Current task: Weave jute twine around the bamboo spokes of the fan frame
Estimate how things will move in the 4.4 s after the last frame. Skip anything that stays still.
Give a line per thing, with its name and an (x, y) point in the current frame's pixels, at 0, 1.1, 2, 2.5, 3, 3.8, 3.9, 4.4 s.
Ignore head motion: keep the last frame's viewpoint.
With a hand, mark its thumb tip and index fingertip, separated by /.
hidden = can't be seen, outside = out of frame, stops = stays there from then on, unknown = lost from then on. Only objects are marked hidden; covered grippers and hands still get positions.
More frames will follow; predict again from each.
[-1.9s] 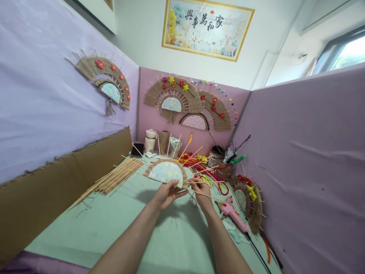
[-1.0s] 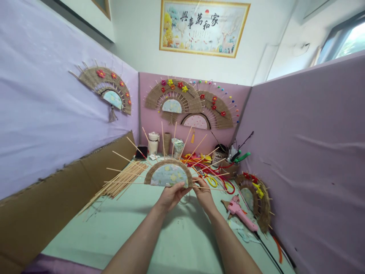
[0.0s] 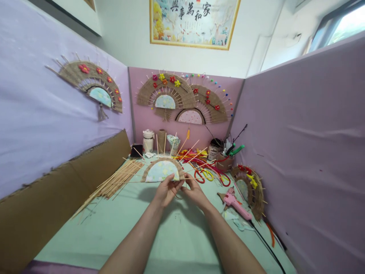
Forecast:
semicircular fan frame with bare bamboo spokes: (163, 170) (167, 176) (160, 181) (159, 180) (158, 179) stops
loose length of jute twine: (184, 185) (185, 179) (185, 178) (186, 178) (185, 177) (182, 183) stops
left hand: (175, 174)/(178, 170) (178, 179)/(181, 175) (171, 186)/(176, 184) (168, 185)/(174, 181) (168, 185)/(174, 181) (167, 184)/(168, 178) (167, 182)/(171, 179) (169, 181)/(177, 178)
right hand: (182, 187)/(181, 172) (187, 185)/(183, 175) (183, 187)/(181, 188) (183, 188)/(180, 188) (181, 189)/(179, 189) (180, 200)/(178, 202) (180, 197)/(178, 200) (183, 193)/(178, 189)

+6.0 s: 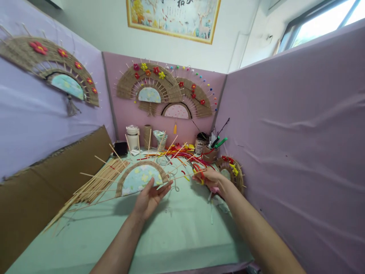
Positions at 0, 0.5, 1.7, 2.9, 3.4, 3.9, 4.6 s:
red and yellow scissors: (198, 173) (208, 211) (183, 214) (184, 172) stops
left hand: (157, 178)/(163, 173) (155, 177)/(162, 172) (156, 178)/(164, 173) (155, 177)/(161, 172) (157, 178)/(159, 173) (157, 179)/(159, 176) (160, 181)/(163, 181)
right hand: (193, 174)/(196, 174) (214, 218)/(203, 219) (189, 198)/(178, 220) (186, 177)/(186, 174) (176, 173)/(173, 186) (168, 183)/(170, 187) (173, 187)/(171, 188)

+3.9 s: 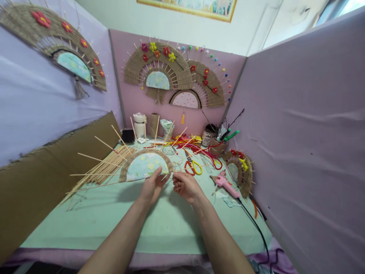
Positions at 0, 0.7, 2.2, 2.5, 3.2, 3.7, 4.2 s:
semicircular fan frame with bare bamboo spokes: (147, 165) (152, 165) (164, 175) (163, 173) (163, 173) (163, 173) (161, 171)
left hand: (162, 167)/(164, 164) (165, 170)/(168, 170) (175, 185)/(180, 183) (173, 182)/(178, 180) (173, 181)/(178, 180) (173, 182)/(180, 182) (171, 179)/(175, 178)
right hand: (173, 172)/(175, 176) (178, 177)/(176, 177) (186, 184)/(185, 185) (186, 183)/(184, 183) (185, 189)/(185, 188) (184, 188)/(183, 188) (185, 184)/(182, 183)

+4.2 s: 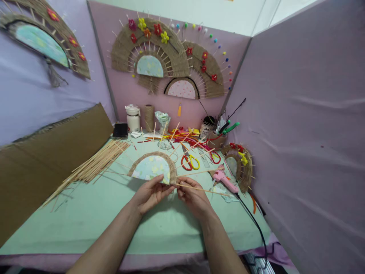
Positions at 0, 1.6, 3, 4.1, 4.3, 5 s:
semicircular fan frame with bare bamboo spokes: (153, 167) (161, 149) (143, 126) (121, 150) (118, 149) (162, 136)
pink hot glue gun: (223, 178) hidden hidden (220, 176) (221, 174) (200, 176)
left hand: (165, 176)/(169, 175) (169, 151)/(178, 157) (125, 145)/(130, 129) (112, 157)/(91, 141) (107, 158)/(83, 139) (158, 141)/(167, 132)
right hand: (179, 182)/(177, 181) (180, 158)/(180, 160) (123, 156)/(110, 141) (223, 181)/(225, 175) (223, 177)/(224, 174) (202, 185)/(193, 178)

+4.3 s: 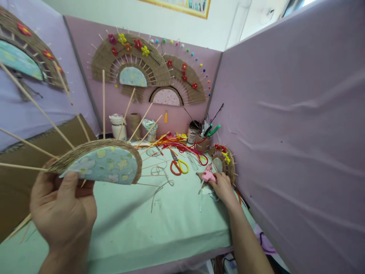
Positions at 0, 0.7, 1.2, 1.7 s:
semicircular fan frame with bare bamboo spokes: (100, 162) (146, 145) (150, 156) (146, 163)
pink hot glue gun: (209, 176) (185, 180) (184, 178) (183, 184)
left hand: (88, 173)/(59, 156) (142, 150)/(151, 140) (150, 159)/(160, 148) (150, 167)/(157, 154)
right hand: (211, 179)/(212, 175) (187, 188)/(179, 183) (186, 189)/(174, 180) (184, 196)/(170, 190)

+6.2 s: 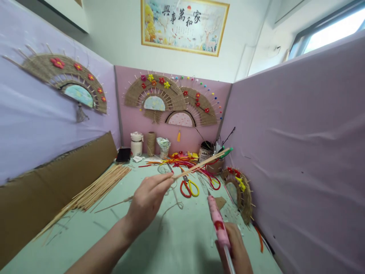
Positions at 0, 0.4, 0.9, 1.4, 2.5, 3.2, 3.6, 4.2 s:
semicircular fan frame with bare bamboo spokes: (169, 181) (160, 178) (165, 187) (175, 191) (174, 196) (154, 178) (143, 164) (165, 171)
left hand: (165, 191)/(174, 182) (154, 185)/(157, 173) (169, 190)/(163, 176) (179, 197)/(180, 184) (173, 203)/(173, 187) (145, 171)/(140, 158) (125, 154)/(118, 148) (140, 178)/(140, 169)

